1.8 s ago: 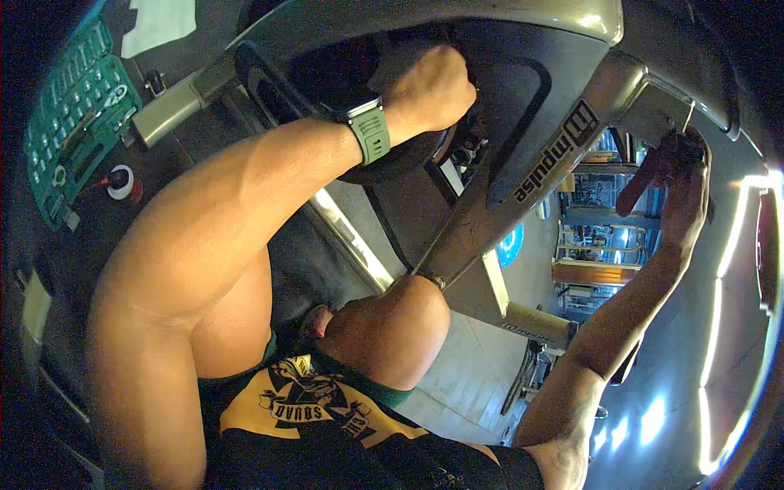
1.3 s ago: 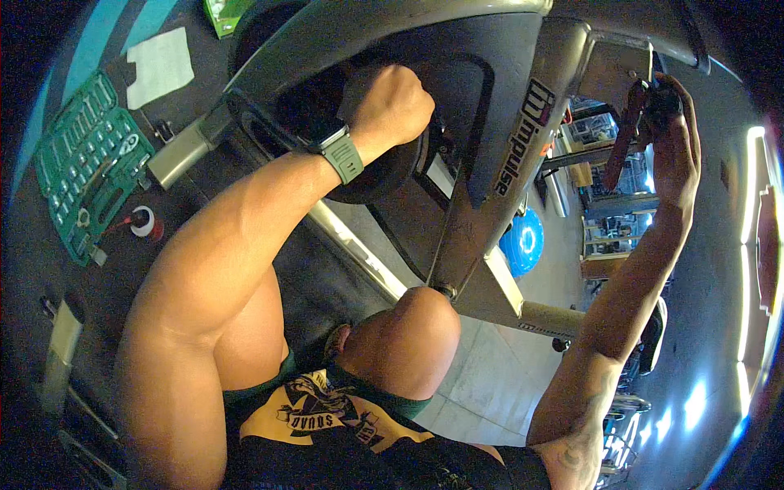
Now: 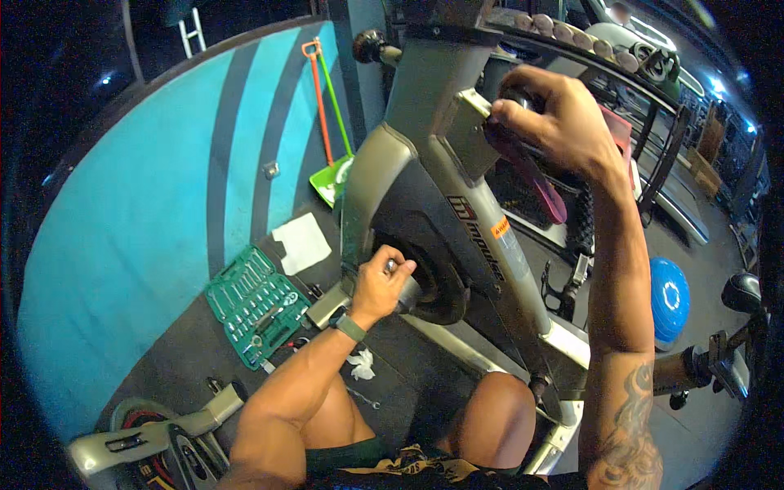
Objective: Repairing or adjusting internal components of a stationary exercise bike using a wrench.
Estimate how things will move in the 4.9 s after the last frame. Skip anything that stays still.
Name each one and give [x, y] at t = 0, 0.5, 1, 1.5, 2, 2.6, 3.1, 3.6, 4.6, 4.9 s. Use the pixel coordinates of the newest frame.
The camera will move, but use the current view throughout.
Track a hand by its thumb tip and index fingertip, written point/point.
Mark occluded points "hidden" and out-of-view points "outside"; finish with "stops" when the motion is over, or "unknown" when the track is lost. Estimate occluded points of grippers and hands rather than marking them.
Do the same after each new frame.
metal wrench: [391, 266] [400, 270] [436, 243] [449, 245] [437, 256] [429, 276] [403, 338] outside outside outside
black resistance knob: [523, 100] [521, 106] [521, 106] [521, 106] [518, 113] [525, 122] [515, 120] [519, 130] stops
red brake lever: [534, 179] [534, 179] [584, 131] [557, 147] [530, 174] [530, 174] [532, 221] [532, 256] stops
left hand: [413, 262]/[402, 266] [419, 261]/[407, 274] [441, 254]/[437, 253] [454, 259]/[447, 261] [443, 268]/[434, 270] [447, 282]/[425, 290] [427, 333]/[407, 358] outside outside/[273, 1] outside
right hand: [501, 110]/[511, 95] [568, 207]/[578, 102] [620, 158]/[594, 74] [617, 150]/[540, 80] [575, 173]/[509, 116] [513, 137]/[519, 112] [515, 151]/[512, 153] [539, 224]/[522, 255] [548, 222]/[545, 253] [553, 230]/[553, 259]

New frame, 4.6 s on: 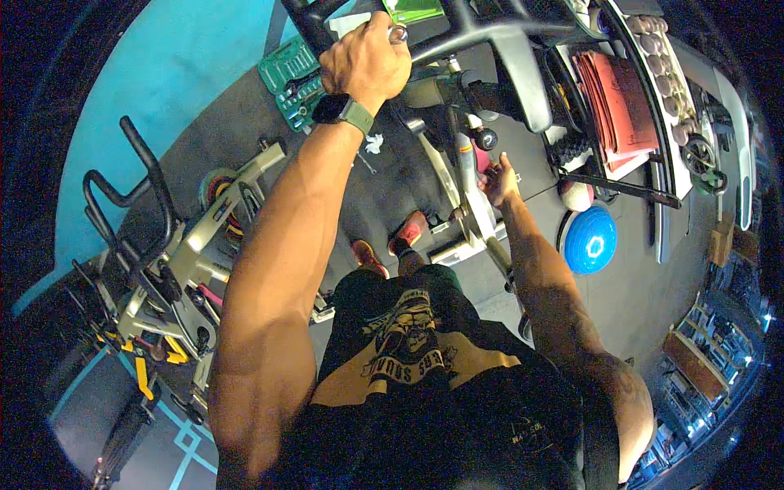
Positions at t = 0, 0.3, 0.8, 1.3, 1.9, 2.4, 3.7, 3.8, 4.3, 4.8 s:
metal wrench: [397, 34] [394, 35] [397, 37] [395, 37] [393, 41] [394, 39] [298, 75] stops
left hand: [398, 33]/[386, 29] [397, 30]/[388, 27] [400, 35]/[388, 32] [397, 36]/[388, 31] [396, 37]/[387, 34] [399, 37]/[389, 33] [391, 17]/[382, 12] [389, 15]/[382, 10] [391, 18]/[381, 18] [390, 18]/[381, 19]
right hand: [504, 152]/[489, 165] [506, 156]/[493, 169] [506, 158]/[492, 169] [504, 161]/[492, 171] [501, 159]/[492, 172] [501, 160]/[494, 172] [515, 259]/[527, 250] [515, 257]/[529, 249] [513, 263]/[522, 254] [516, 267]/[523, 258]

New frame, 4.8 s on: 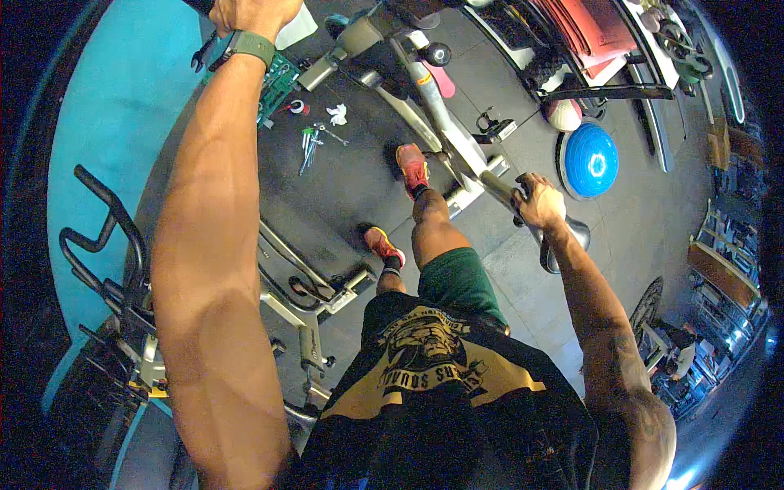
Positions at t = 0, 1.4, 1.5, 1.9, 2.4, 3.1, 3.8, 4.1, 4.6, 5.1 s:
metal wrench: [205, 53] [203, 58] [202, 58] [202, 55] [180, 69] [203, 54] [204, 54] [202, 55] [198, 55] [198, 39]
right hand: [519, 194]/[525, 183] [517, 193]/[525, 183] [517, 192]/[525, 183] [515, 190]/[523, 183] [505, 188]/[513, 182] [509, 192]/[517, 188] [510, 185]/[523, 188] stops

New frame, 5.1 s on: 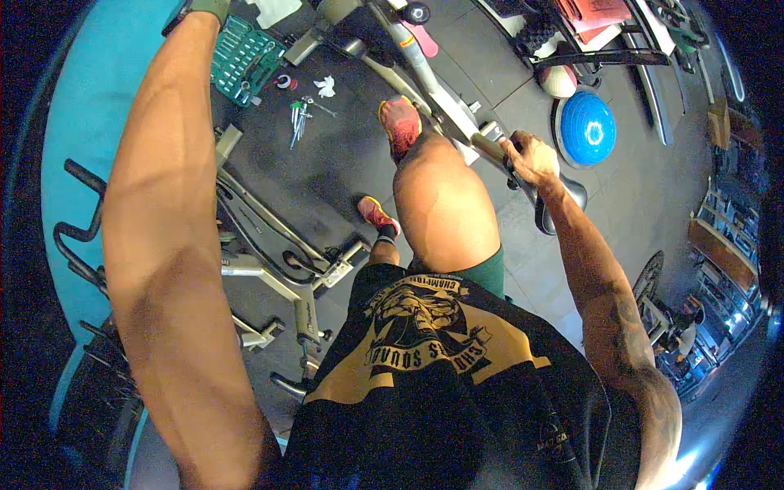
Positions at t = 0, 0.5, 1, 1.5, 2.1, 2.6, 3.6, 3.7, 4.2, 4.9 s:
metal wrench: [173, 21] [176, 25] outside outside outside outside [191, 31] [186, 35] [186, 27] [181, 28]
right hand: [503, 141]/[516, 147] [500, 140]/[512, 147] [496, 139]/[511, 145] [496, 139]/[510, 148] [497, 140]/[509, 145] [496, 137]/[510, 147] [471, 58]/[459, 70] [463, 52]/[451, 64] [454, 40]/[442, 52] [456, 44]/[444, 54]

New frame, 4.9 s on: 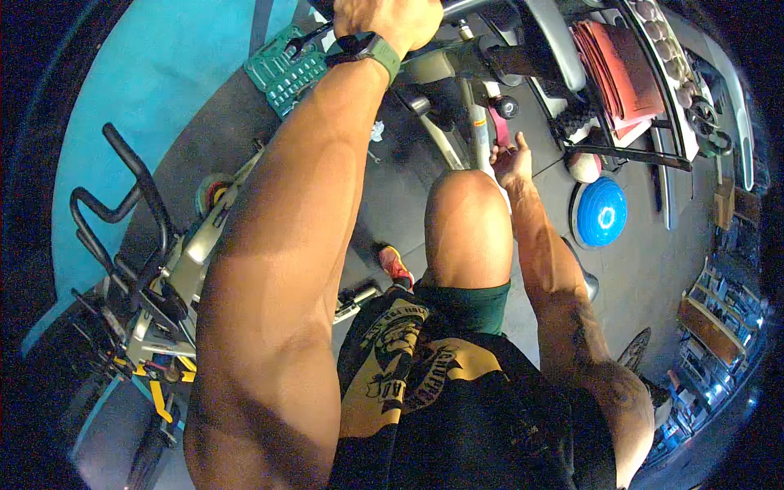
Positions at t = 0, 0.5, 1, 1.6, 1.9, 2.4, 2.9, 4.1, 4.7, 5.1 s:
metal wrench: [306, 39] [309, 39] [319, 47] [304, 38] [304, 37] outside stops
right hand: [522, 134]/[510, 142] [521, 139]/[509, 142] [546, 208]/[553, 203] [547, 239]/[553, 230] [547, 240]/[554, 231] [546, 240]/[551, 237] stops

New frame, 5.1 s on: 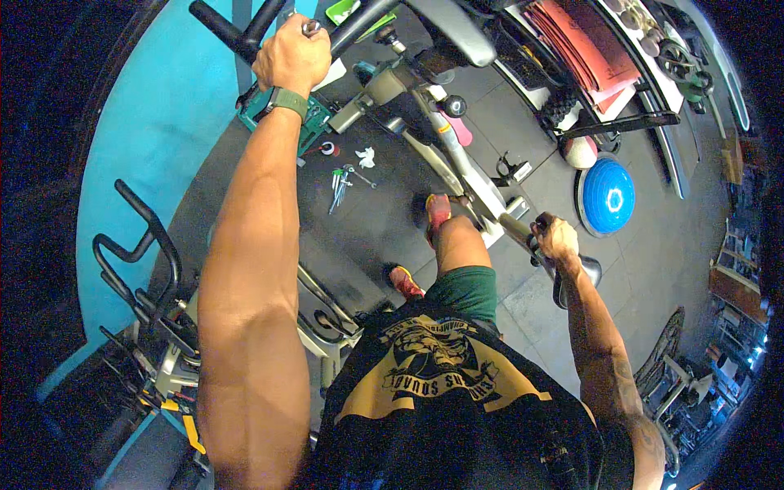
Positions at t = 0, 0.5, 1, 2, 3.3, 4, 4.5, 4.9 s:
metal wrench: [310, 28] [310, 27] [318, 24] [324, 20] [265, 84] [286, 70] [313, 123] [360, 310]
red brake lever: [461, 131] [461, 131] [461, 131] [461, 131] [447, 131] [438, 137] stops
left hand: [318, 31]/[309, 26] [318, 29]/[307, 25] [319, 27]/[311, 27] [326, 26]/[315, 22] [328, 23]/[321, 22] [349, 20]/[339, 13] [317, 113]/[320, 105] [337, 308]/[341, 292]
right hand: [536, 228]/[541, 228] [536, 225]/[540, 224] [537, 224]/[543, 225] [538, 224]/[545, 224] [483, 129]/[473, 138] [543, 222]/[547, 218] [523, 201]/[516, 197] [401, 244]/[395, 237]

